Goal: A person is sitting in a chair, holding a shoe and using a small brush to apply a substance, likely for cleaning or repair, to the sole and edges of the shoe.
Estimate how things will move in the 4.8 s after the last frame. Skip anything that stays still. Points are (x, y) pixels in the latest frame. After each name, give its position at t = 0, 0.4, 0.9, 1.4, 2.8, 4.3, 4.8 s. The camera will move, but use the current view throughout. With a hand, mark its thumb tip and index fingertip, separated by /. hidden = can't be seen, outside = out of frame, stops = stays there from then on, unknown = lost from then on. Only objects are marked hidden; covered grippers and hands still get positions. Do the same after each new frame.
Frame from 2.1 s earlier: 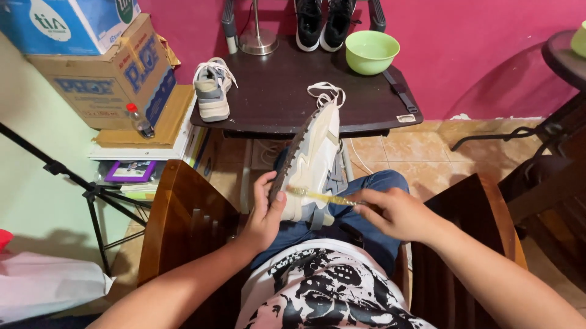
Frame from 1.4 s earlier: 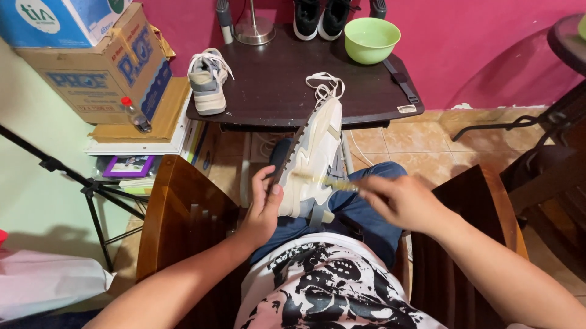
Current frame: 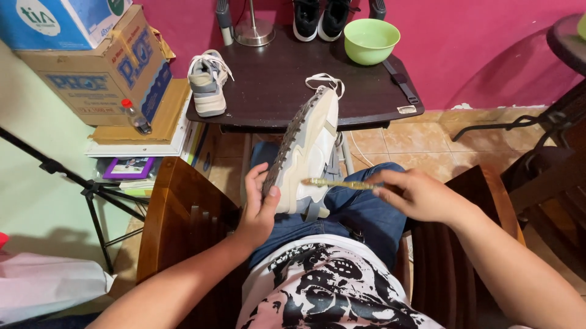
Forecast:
unlaced white and grey sneaker: (307, 157) (307, 149) (304, 151) (306, 155) (306, 156) (308, 163) (287, 138)
yellow toothbrush: (343, 185) (357, 147) (362, 151) (358, 166) (323, 191) (376, 126) (368, 154)
left hand: (273, 189)/(266, 167) (258, 187)/(264, 165) (246, 191)/(263, 167) (250, 192)/(267, 169) (275, 191)/(266, 167) (252, 186)/(267, 166) (243, 154)/(249, 145)
right hand: (377, 193)/(369, 189) (387, 169)/(375, 158) (382, 171)/(374, 159) (379, 178)/(373, 168) (352, 199)/(343, 192) (390, 152)/(386, 140) (377, 165)/(373, 162)

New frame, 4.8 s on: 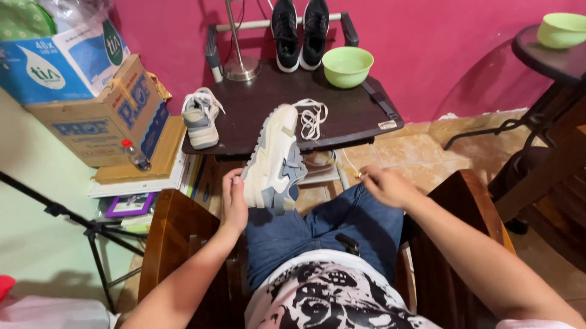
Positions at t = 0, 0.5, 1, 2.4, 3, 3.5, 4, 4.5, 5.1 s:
unlaced white and grey sneaker: (276, 160) (279, 156) (283, 171) (305, 167) (286, 183) (290, 180) (293, 162) stops
yellow toothbrush: (353, 167) (334, 161) (322, 175) (349, 161) (329, 176) (333, 174) (330, 167) stops
left hand: (235, 178)/(241, 170) (258, 177)/(265, 168) (265, 196)/(268, 186) (241, 188)/(237, 177) unknown
right hand: (363, 177)/(360, 175) (339, 181)/(347, 182) (317, 190)/(309, 187) (324, 210)/(332, 206) (314, 220)/(320, 213) (316, 218)/(321, 211) (313, 203)/(321, 199) (294, 209)/(299, 190) (304, 189)/(311, 185)

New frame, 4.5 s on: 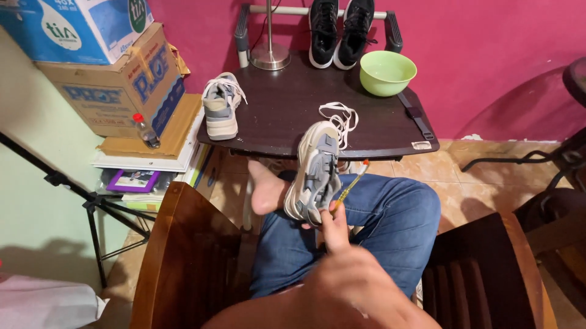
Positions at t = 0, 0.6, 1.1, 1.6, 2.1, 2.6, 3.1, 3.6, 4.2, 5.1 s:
unlaced white and grey sneaker: (315, 174) (316, 171) (323, 177) (322, 186) (309, 181) (307, 179) (313, 184) (319, 187) (301, 187) (303, 197)
yellow toothbrush: (349, 187) (352, 183) (357, 195) (353, 197) (343, 178) (345, 170) (345, 168) (358, 161) (339, 186) (327, 164)
left hand: (349, 236)/(336, 214) (372, 235)/(356, 210) (331, 225)/(292, 195) (332, 235)/(281, 199) (308, 221)/(271, 192) (307, 220)/(271, 194) (318, 228)/(276, 198) (330, 234)/(283, 203) (287, 206)/(283, 199) (283, 209)/(296, 212)
right hand: (308, 228)/(315, 206) (321, 207)/(329, 203) (333, 211)/(341, 214) (329, 220)/(343, 218) (357, 197)/(349, 200) (351, 184)/(349, 174) (357, 180)/(353, 170) (368, 182)/(366, 176) (345, 208)/(340, 209) (342, 180)/(335, 167)

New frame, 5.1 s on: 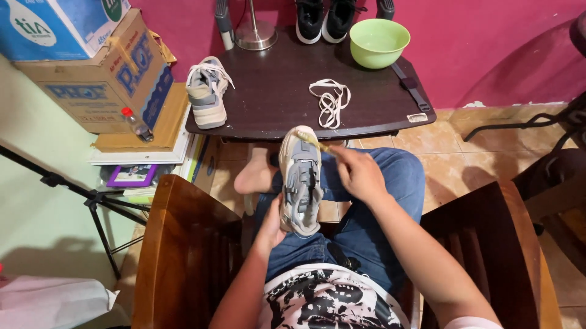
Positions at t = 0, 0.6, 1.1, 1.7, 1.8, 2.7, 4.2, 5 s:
unlaced white and grey sneaker: (300, 181) (304, 182) (309, 184) (303, 157) (302, 164) (302, 161) (315, 185) (318, 185)
yellow toothbrush: (320, 146) (332, 141) (348, 139) (386, 43) (382, 46) (390, 34) (354, 127) (349, 160)
left hand: (281, 194)/(295, 196) (287, 193)/(295, 193) (288, 194)/(296, 193) (283, 167)/(285, 166) (279, 175)/(288, 169) (279, 170)/(294, 166) (290, 194)/(302, 187) (297, 192)/(305, 196)
right hand: (338, 162)/(329, 148) (345, 164)/(335, 151) (358, 152)/(354, 141) (392, 52)/(395, 49) (390, 52)/(389, 49) (396, 53)/(397, 45) (361, 155)/(357, 140) (362, 187)/(358, 173)

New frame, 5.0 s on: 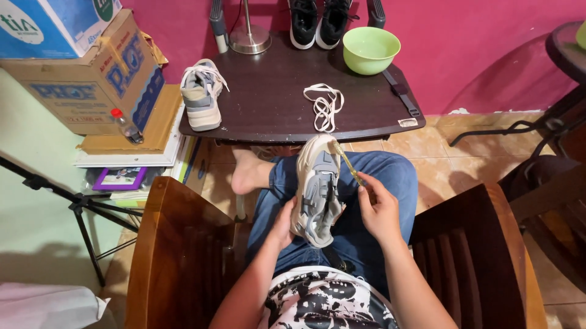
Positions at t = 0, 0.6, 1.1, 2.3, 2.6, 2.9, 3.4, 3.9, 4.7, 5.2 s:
unlaced white and grey sneaker: (317, 189) (318, 191) (324, 196) (315, 193) (313, 193) (315, 193) (314, 195) (299, 169) stops
yellow toothbrush: (348, 164) (346, 170) (356, 175) (342, 180) (343, 184) (351, 178) (339, 184) (327, 155) (328, 134) (333, 143)
left hand: (296, 196)/(304, 200) (297, 198)/(304, 199) (303, 202)/(306, 198) (294, 201)/(304, 201) (294, 199)/(305, 201) (294, 200)/(303, 202) (290, 198)/(303, 202) (280, 179)/(293, 183) stops
right hand: (361, 190)/(357, 177) (357, 192)/(350, 179) (368, 195)/(357, 182) (362, 197)/(353, 185) (365, 200)/(355, 187) (365, 199)/(355, 185) (359, 198)/(350, 185) (341, 175)/(334, 162) (345, 146)/(335, 139) (348, 149)/(348, 143)

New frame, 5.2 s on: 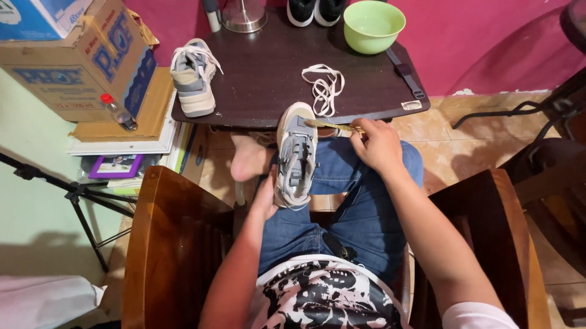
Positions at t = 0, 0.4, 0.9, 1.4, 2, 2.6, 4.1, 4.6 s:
yellow toothbrush: (334, 126) (329, 131) (327, 134) (329, 135) (314, 124) (326, 124) (330, 125) (341, 122)
left hand: (276, 163)/(289, 167) (276, 175)/(277, 181) (269, 142)/(266, 138) (288, 132)/(286, 127) (288, 113)/(285, 117) stops
right hand: (351, 133)/(350, 126) (347, 139)/(344, 130) (346, 140)/(343, 132) (348, 140)/(345, 133) (331, 130)/(333, 128) (341, 125)/(345, 122) (352, 132)/(350, 126) (359, 130)/(360, 126)

